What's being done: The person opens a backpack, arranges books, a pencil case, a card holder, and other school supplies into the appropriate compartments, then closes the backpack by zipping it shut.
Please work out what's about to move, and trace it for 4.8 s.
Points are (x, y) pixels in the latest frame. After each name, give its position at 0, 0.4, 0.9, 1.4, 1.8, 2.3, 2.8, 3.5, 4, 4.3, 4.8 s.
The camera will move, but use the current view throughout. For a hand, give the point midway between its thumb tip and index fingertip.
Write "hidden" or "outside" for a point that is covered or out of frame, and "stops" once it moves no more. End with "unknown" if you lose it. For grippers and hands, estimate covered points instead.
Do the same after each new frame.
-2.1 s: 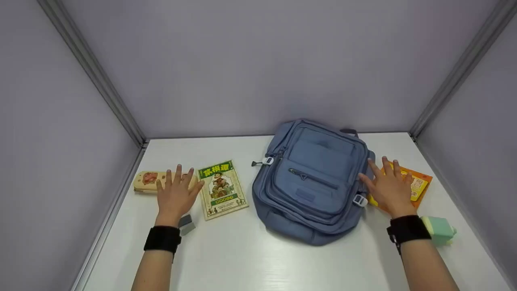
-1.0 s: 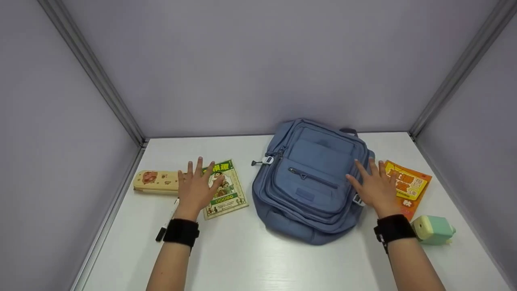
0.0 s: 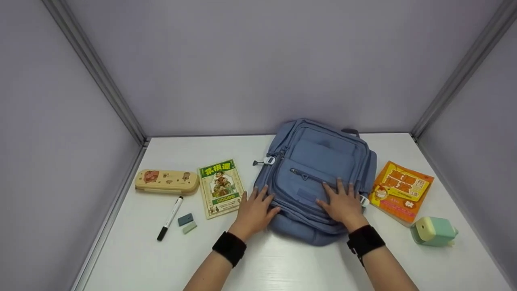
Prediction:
blue backpack: (313, 181) (311, 183) (303, 188) (299, 192) (299, 193) (299, 193) (299, 193) (300, 193) (301, 192) (301, 191) (300, 186)
left hand: (278, 199) (277, 207) (279, 223) (283, 233) (253, 202) (248, 187) (247, 192) (243, 198) (243, 209) (246, 216) (251, 222)
right hand: (321, 189) (320, 193) (317, 194) (315, 193) (315, 193) (315, 194) (315, 193) (301, 207) unknown

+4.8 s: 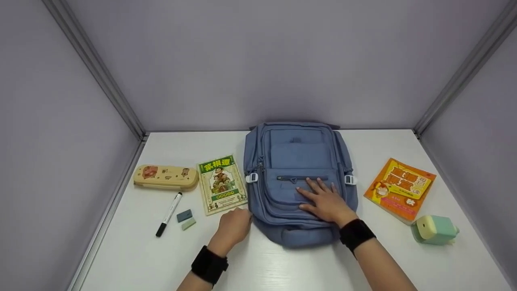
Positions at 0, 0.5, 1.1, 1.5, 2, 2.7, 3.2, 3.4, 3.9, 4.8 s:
left hand: (251, 219) (259, 223) (273, 228) (275, 214) (275, 214) (270, 211) (271, 209) (271, 209) (270, 210) (268, 213)

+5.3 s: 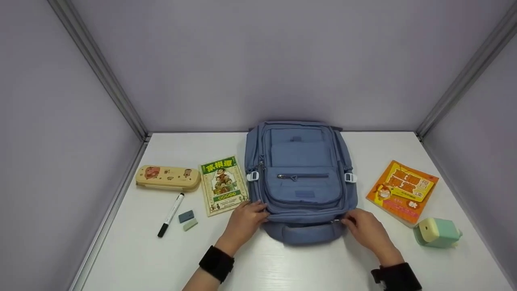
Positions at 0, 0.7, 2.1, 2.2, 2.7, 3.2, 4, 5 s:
left hand: (269, 215) (292, 214) (294, 218) (294, 218) (294, 219) (294, 219) (294, 218) (293, 207)
right hand: (343, 220) (330, 223) (360, 203) (360, 201) (359, 188) (358, 183) (317, 184) (301, 209)

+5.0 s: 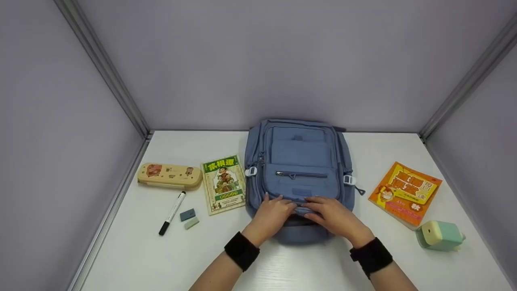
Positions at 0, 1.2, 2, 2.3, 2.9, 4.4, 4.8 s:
green and cream book: (225, 184) (225, 184) (225, 184) (225, 183) (225, 165) (290, 200) (283, 223)
left hand: (295, 208) (221, 202) (222, 207) (220, 202) (217, 175) (256, 187) (256, 202)
right hand: (303, 209) (313, 186) (313, 176) (313, 174) (315, 172) (316, 166) (319, 166)

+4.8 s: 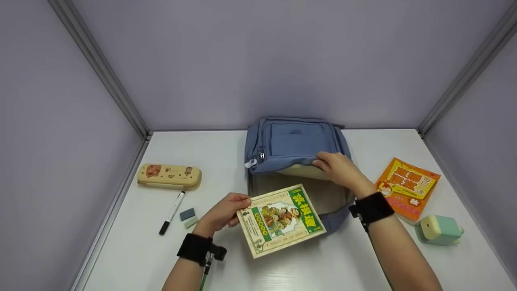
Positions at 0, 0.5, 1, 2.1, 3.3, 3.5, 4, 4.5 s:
green and cream book: (281, 220) (280, 188) (289, 182) (290, 181) (296, 178) (288, 182) stops
left hand: (255, 200) (256, 191) (273, 189) (269, 199) (281, 192) (282, 195) (279, 180) (270, 161)

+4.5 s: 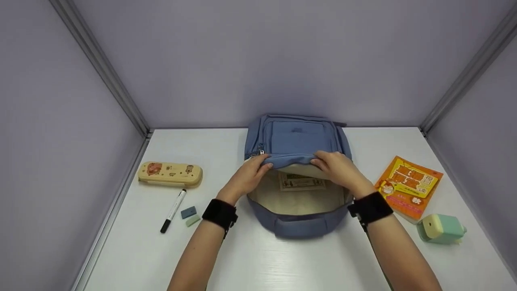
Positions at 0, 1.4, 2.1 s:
blue backpack: (298, 175) (286, 183) (281, 181)
left hand: (272, 159) (250, 154) (242, 154)
right hand: (315, 163) (352, 139) (402, 179)

